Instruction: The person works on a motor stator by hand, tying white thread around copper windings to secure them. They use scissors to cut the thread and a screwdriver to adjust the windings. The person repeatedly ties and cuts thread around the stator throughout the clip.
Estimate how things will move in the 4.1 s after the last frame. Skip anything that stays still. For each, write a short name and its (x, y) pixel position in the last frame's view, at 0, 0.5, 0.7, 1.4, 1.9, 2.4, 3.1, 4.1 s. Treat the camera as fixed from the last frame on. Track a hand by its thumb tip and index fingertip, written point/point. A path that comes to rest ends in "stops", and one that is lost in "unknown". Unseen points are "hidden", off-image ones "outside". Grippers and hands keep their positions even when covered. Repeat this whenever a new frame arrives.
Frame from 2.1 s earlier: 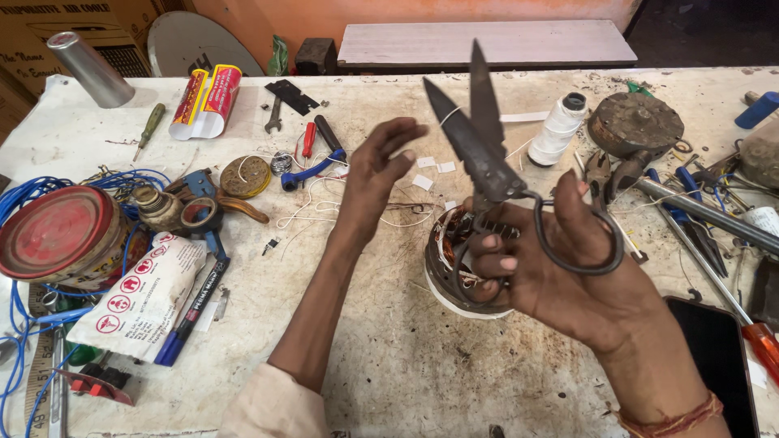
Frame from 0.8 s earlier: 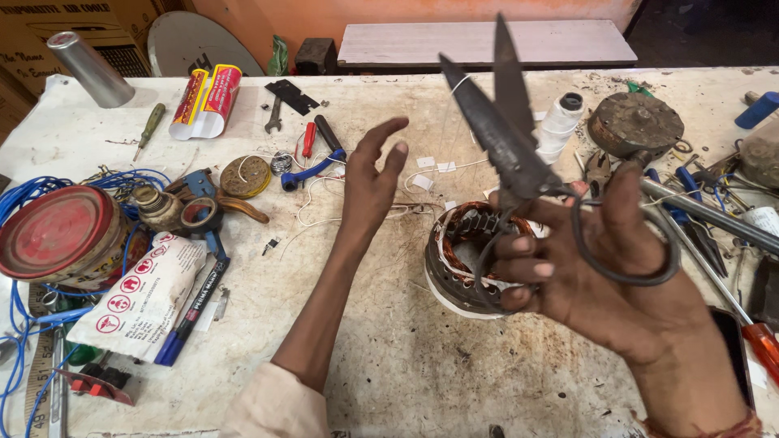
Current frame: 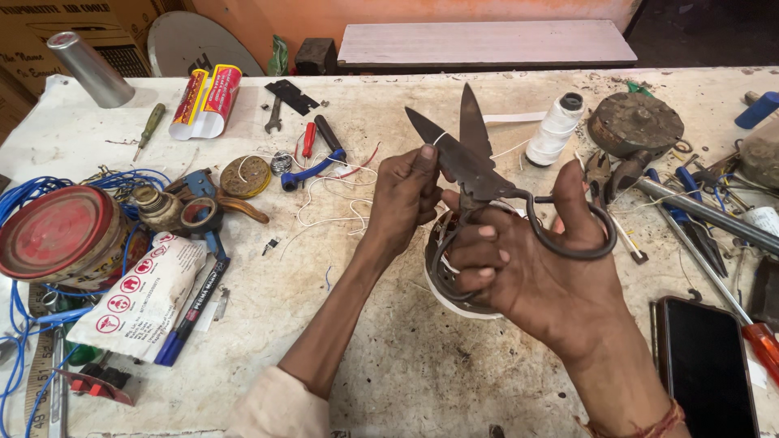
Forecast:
large metal scissors: (483, 183) (488, 177) (550, 114) (645, 211) (640, 217) stops
long white thread: (335, 213) (334, 213) (333, 214) (328, 211) (328, 211) (384, 214) stops
short white thread piece: (509, 150) (510, 149) (482, 161) (477, 163) (442, 162) (477, 163) (607, 73) (642, 138)
left hand: (428, 146)/(445, 181) (451, 157)/(456, 194) (434, 150)/(448, 181) (418, 150)/(435, 149) (438, 162)/(452, 170) (344, 132)/(362, 132) (351, 135)/(369, 137) (394, 143)/(406, 146)
right hand: (583, 165)/(448, 200) (587, 165)/(463, 181) (635, 114)/(513, 128) (639, 245)/(659, 241) (450, 161)/(453, 158) (560, 143)/(560, 142) (721, 66)/(735, 55) (454, 184)/(452, 175)

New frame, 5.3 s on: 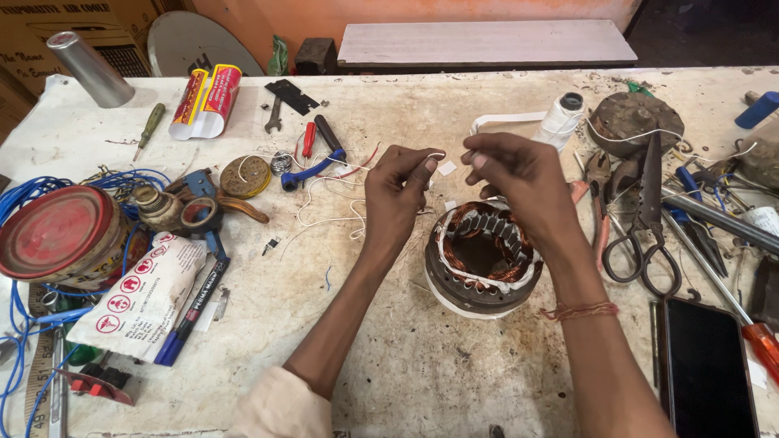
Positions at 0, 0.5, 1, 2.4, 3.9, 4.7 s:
twisted copper wire needle: hidden (463, 149) (439, 179) (467, 188) (481, 178) (439, 172)
left hand: (436, 164)/(441, 156) (440, 166)/(434, 167) (436, 161)/(438, 159) (443, 119)/(446, 123) (443, 125)/(449, 127) (436, 127)/(443, 138)
right hand: (475, 161)/(470, 145) (472, 187)/(467, 161) (445, 151)/(441, 149) (453, 120)/(453, 117) (458, 126)/(458, 130) (445, 131)/(448, 130)

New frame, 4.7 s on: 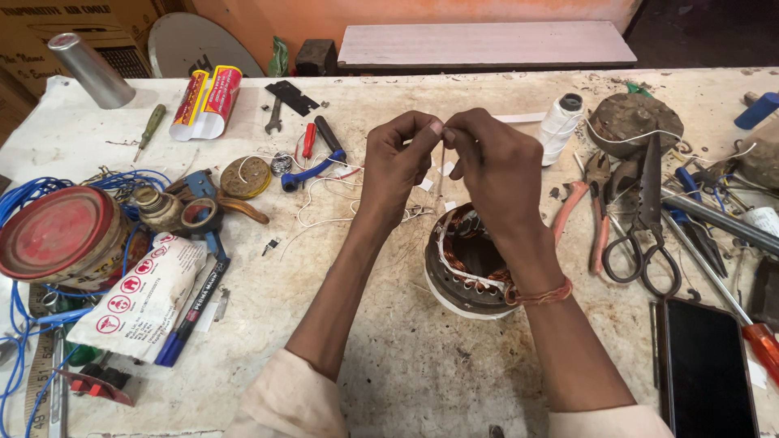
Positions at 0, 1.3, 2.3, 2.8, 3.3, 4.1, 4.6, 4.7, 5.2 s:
long white thread: (336, 214) (333, 217) (334, 221) (331, 221) (329, 223) (364, 230) (438, 158) (444, 156) (334, 226)
twisted copper wire needle: (441, 170) (440, 187) (440, 189) (436, 196) (438, 195) (414, 182) (444, 204) (434, 202) (441, 206)
left hand: (438, 124)/(445, 135) (448, 135)/(451, 141) (442, 137)/(445, 144) (445, 145)/(449, 142) (452, 152)/(451, 143) (411, 143)/(412, 167) (452, 165)/(448, 173) (455, 162)/(450, 166) (458, 160)/(456, 152)
right hand: (447, 128)/(451, 126) (452, 134)/(458, 139) (456, 142)/(462, 141) (456, 142)/(462, 143) (495, 130)/(493, 139) (437, 175)/(438, 172) (458, 151)/(460, 148) (459, 147)/(461, 148) (464, 153)/(456, 162)

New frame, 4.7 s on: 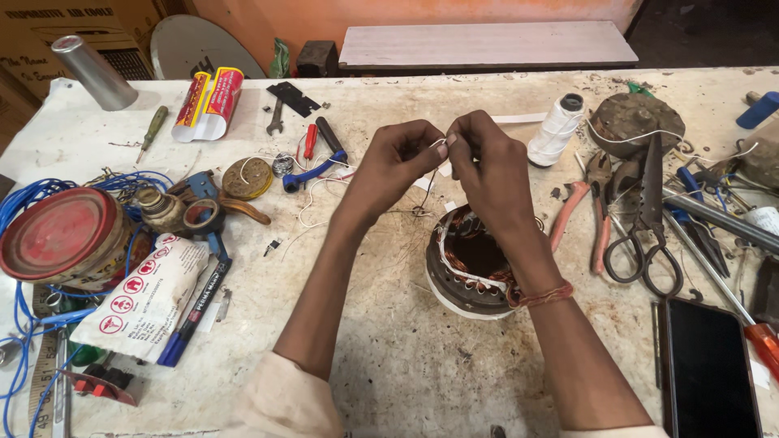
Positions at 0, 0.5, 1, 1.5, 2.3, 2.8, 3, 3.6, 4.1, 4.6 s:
long white thread: (438, 144) (332, 213) (327, 209) (327, 209) (381, 228) (437, 175) (437, 184) (400, 235) (495, 169) (360, 180)
twisted copper wire needle: (428, 189) (436, 193) (443, 197) hidden hidden hidden hidden hidden hidden hidden
left hand: (449, 149)/(444, 153) (452, 147)/(450, 139) (437, 150)/(425, 165) (434, 144)/(440, 160) (412, 132)/(413, 151) (418, 130)/(438, 172) (429, 139)/(451, 161) (434, 131)/(446, 143) (455, 172)/(447, 190) (285, 91)/(287, 119)
right hand: (452, 134)/(454, 136) (457, 141)/(450, 150) (439, 147)/(445, 134) (444, 152)/(447, 149) (461, 148)/(460, 149) (461, 149)/(452, 139) (446, 172)/(436, 155) (459, 144)/(466, 128) (578, 120)/(574, 127) (758, 92)/(748, 99)

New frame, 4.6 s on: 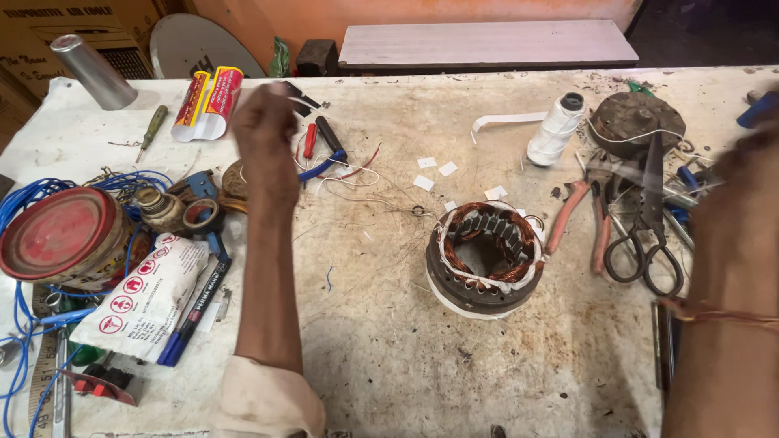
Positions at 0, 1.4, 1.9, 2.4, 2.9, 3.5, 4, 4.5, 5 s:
motor stator with copper windings: (484, 259) (484, 259) (484, 259) (484, 259) (486, 258) (489, 258) (490, 257) (490, 251) (471, 194)
long white thread: (359, 174) (559, 131) (614, 212) (587, 203) (586, 228) stops
twisted copper wire needle: hidden hidden hidden hidden hidden (533, 338) (508, 320) (506, 318) (478, 227)
left hand: (284, 85)/(286, 113) (399, 120)/(388, 156) (477, 166)/(469, 185) (439, 141)/(430, 164) (483, 298)/(495, 269) (473, 289)/(486, 276) (479, 292)/(486, 280) (490, 305)/(493, 266) (465, 233)/(472, 204)
right hand: (753, 85)/(743, 92) (722, 103)/(714, 104) (475, 180)/(473, 169) (737, 78)/(746, 68) (590, 195)/(576, 178) (531, 338)/(533, 331) (511, 332)/(515, 325) (503, 324)/(511, 315) (482, 243)/(485, 236)

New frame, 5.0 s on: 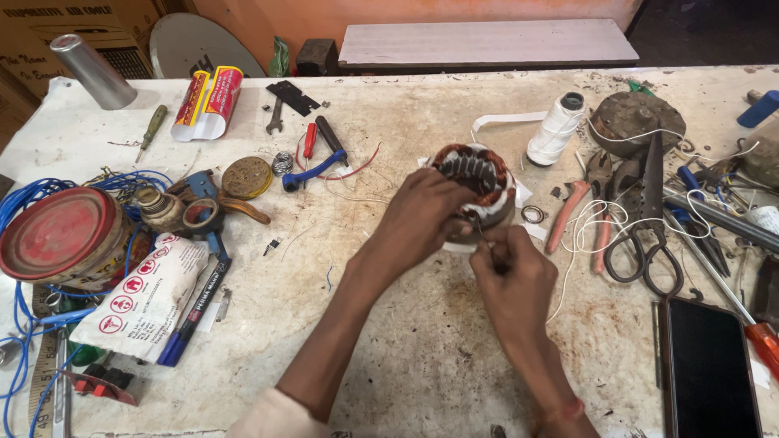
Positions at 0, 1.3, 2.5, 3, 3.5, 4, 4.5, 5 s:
long white thread: (590, 225) (590, 226) (481, 226) (481, 228) (472, 210) (470, 207) (475, 216) (470, 206)
left hand: (466, 234)/(472, 204) (462, 227)/(468, 186) outside (455, 182)/(463, 179) (436, 116)/(449, 118) (400, 129)/(418, 110) (447, 186)/(458, 186) (399, 67)/(404, 74)
right hand: (483, 244)/(486, 237) (474, 228)/(478, 222) (472, 234)/(486, 212) (471, 231)/(482, 212) (473, 231)/(483, 212) (477, 229)/(485, 214) (478, 232)/(487, 213) (484, 229)/(487, 219)

